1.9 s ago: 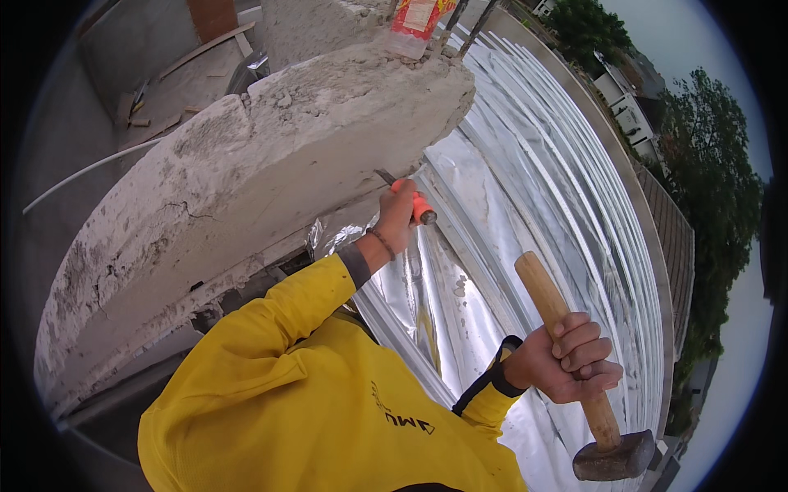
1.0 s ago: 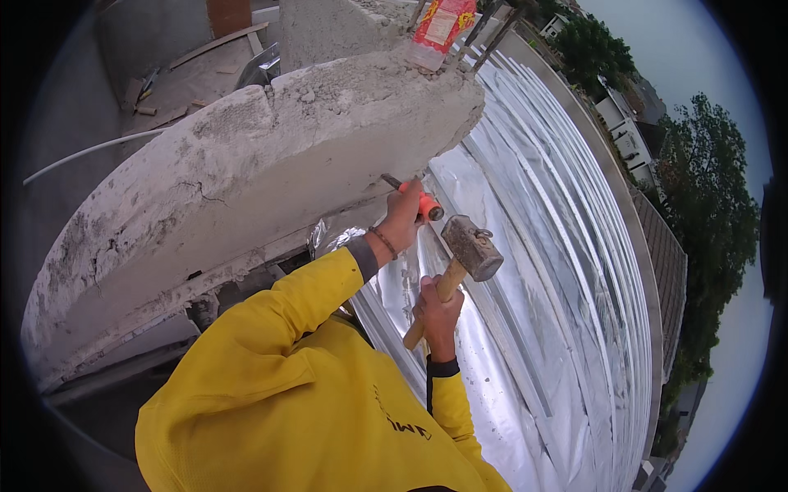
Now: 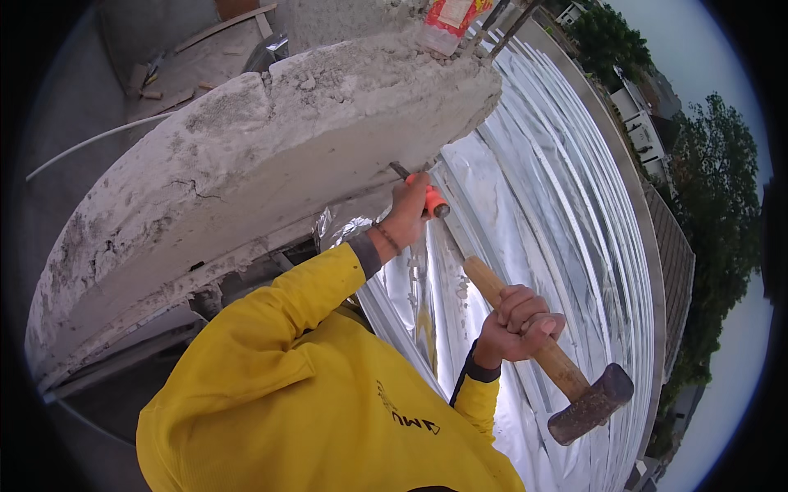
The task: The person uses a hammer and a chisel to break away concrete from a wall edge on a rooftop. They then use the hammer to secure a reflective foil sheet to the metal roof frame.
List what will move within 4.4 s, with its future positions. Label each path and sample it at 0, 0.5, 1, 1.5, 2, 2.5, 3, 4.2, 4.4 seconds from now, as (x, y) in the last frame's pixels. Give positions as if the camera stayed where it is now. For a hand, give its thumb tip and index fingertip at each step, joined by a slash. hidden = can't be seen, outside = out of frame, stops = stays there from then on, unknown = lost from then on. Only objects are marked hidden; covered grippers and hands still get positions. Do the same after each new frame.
wooden-handled sledge hammer: (560, 367) (626, 406) (616, 381) (540, 294) (478, 263) (453, 260) (557, 351) (601, 391) (452, 255)
left hand: (430, 178)/(428, 183) (427, 176)/(424, 180) (424, 172)/(421, 177) (425, 167)/(423, 174) (426, 179)/(423, 183) (427, 171)/(424, 176) (428, 174)/(424, 178) (421, 166)/(421, 172) (421, 164)/(421, 171)
right hand: (532, 306)/(520, 320) (638, 378)/(610, 373) (613, 351)/(594, 351) (500, 280)/(499, 294) (450, 271)/(455, 282) (441, 274)/(446, 286) (515, 295)/(507, 310) (584, 324)/(558, 337) (428, 263)/(435, 275)

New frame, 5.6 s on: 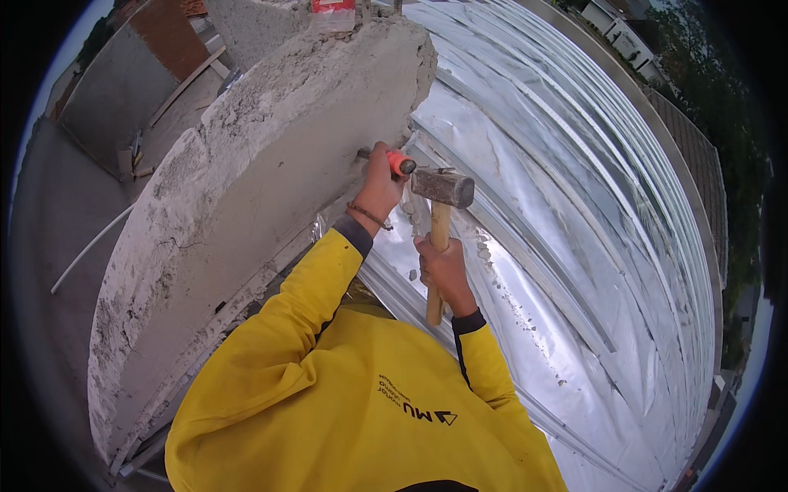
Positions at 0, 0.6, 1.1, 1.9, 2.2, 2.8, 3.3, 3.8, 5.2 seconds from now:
wooden-handled sledge hammer: (440, 223) (446, 283) (463, 300) (429, 328) (391, 252) (426, 256) (457, 287) (524, 281) (620, 282)
orange-handled chisel: (390, 160) (370, 197) (368, 189) (365, 191) (369, 187) (352, 193) (408, 186) (414, 162) (408, 161)
left hand: (392, 144)/(391, 148) (381, 187)/(376, 190) (376, 177)/(371, 184) (373, 179)/(368, 186) (378, 181)/(376, 186) (357, 190)/(361, 189) (414, 176)/(416, 181) (423, 152)/(424, 161) (416, 149)/(417, 157)
right hand: (419, 233)/(427, 244) (414, 299)/(423, 307) (431, 309)/(434, 299) (405, 286)/(415, 290) (401, 264)/(403, 261) (400, 275)/(408, 264) (426, 301)/(435, 294) (504, 289)/(496, 276) (596, 249)/(581, 262)

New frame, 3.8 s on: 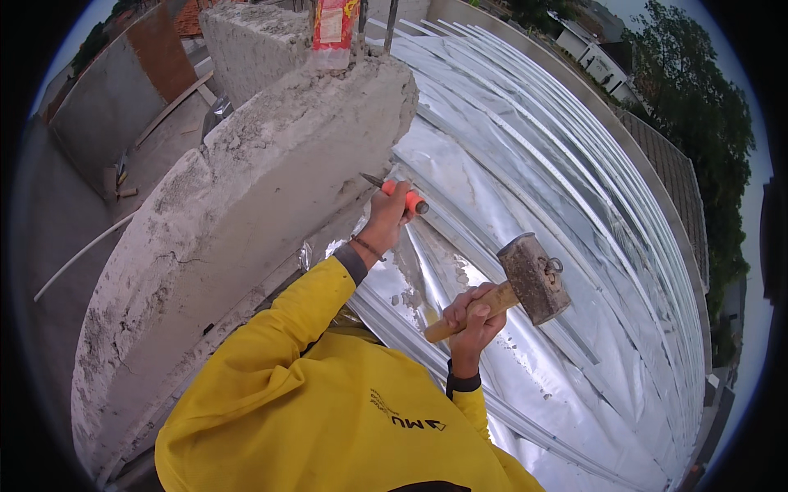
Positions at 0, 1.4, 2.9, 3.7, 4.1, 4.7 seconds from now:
wooden-handled sledge hammer: (502, 296) (592, 288) (462, 254) (463, 242) (539, 283) (575, 284)
right hand: (485, 304)/(477, 294) (567, 261)/(554, 275) (451, 248)/(455, 263) (441, 257)/(447, 267) (509, 248)/(500, 269) (560, 243)/(544, 268)

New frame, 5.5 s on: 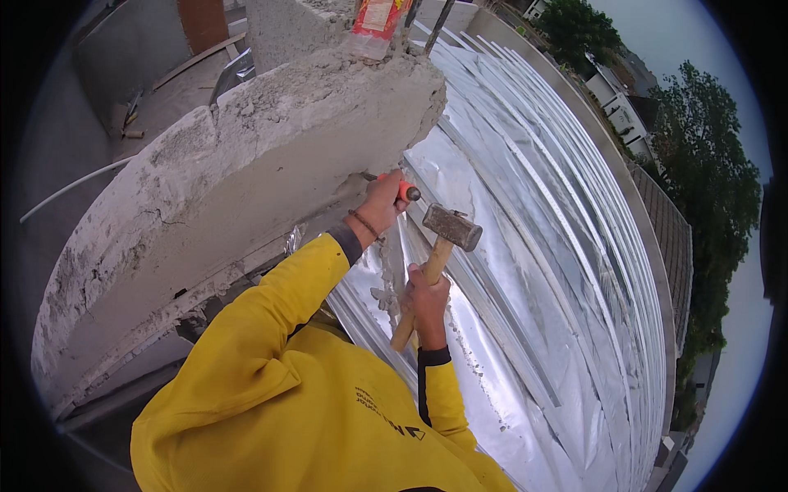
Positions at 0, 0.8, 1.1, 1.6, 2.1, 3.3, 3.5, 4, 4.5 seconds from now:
wooden-handled sledge hammer: (438, 258) (554, 271) (569, 322) (638, 342) (555, 273) (480, 251) (637, 323) (449, 261) (461, 312)
right hand: (415, 260)/(421, 267) (523, 258)/(520, 269) (561, 279)/(535, 302) (663, 309)/(632, 326) (519, 258)/(519, 268) (448, 252)/(453, 264) (649, 291)/(624, 304) (422, 265)/(429, 277) (425, 309)/(429, 321)

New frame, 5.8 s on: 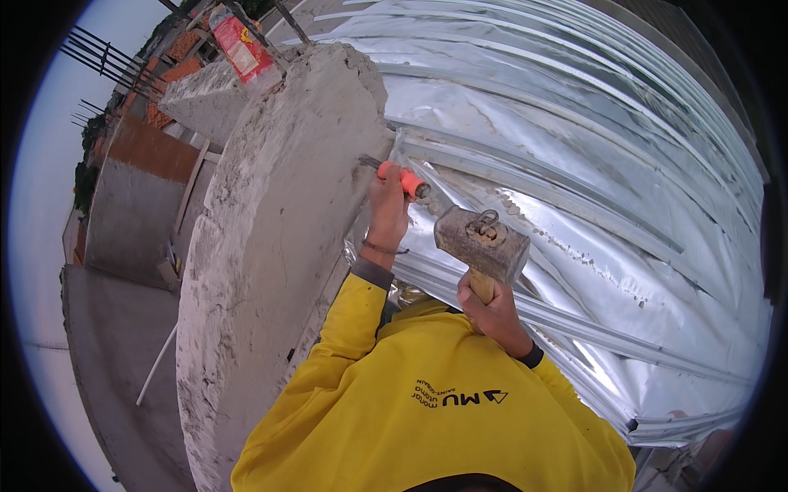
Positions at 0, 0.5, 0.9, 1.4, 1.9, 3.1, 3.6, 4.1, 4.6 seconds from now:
wooden-handled sledge hammer: (481, 266) (499, 256) (502, 251) (488, 253) (515, 255) (582, 214) (673, 209) (638, 180) (517, 186)
orange-handled chisel: (396, 176) (386, 205) (367, 234) (345, 225) (397, 188) (390, 176) (383, 183) stops
left hand: (397, 165)/(401, 170) (394, 197)/(386, 181) (388, 256)/(378, 227) (359, 220)/(348, 209) (423, 196)/(416, 181) (415, 174)/(405, 161) (407, 180)/(398, 168) stops
right hand: (458, 289)/(462, 292) (471, 275)/(476, 279) (473, 274)/(480, 277) (465, 274)/(468, 278) (484, 274)/(490, 280) (533, 185)/(536, 207) (672, 177)/(643, 197) (590, 153)/(583, 173) (480, 201)/(493, 207)

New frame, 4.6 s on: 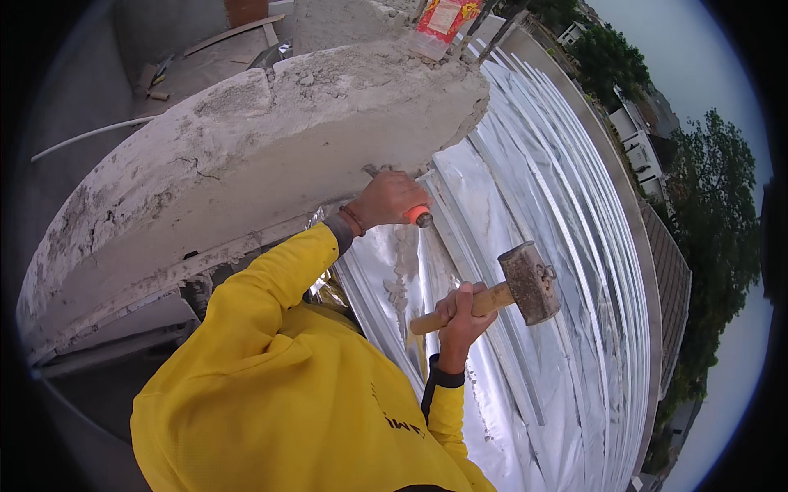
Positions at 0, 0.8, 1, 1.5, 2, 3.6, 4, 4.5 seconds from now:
wooden-handled sledge hammer: (496, 298) (623, 377) (540, 354) (638, 401) (491, 288) (607, 361) (451, 280) (507, 316)
orange-handled chisel: (400, 198) (396, 195) (404, 197) (400, 196) (407, 217) (399, 199) (403, 197) (405, 194)
left hand: (420, 214)/(425, 203) (417, 208)/(417, 197) (423, 208)/(426, 196) (425, 204)/(417, 197) (425, 230)/(427, 220) (424, 210)/(422, 200) stops
right hand: (463, 284)/(466, 295) (644, 356)/(614, 358) (527, 308)/(510, 328) (674, 398)/(639, 401) (462, 279)/(464, 292) (562, 310)/(550, 328) (426, 275)/(432, 284) (501, 296)/(491, 309)

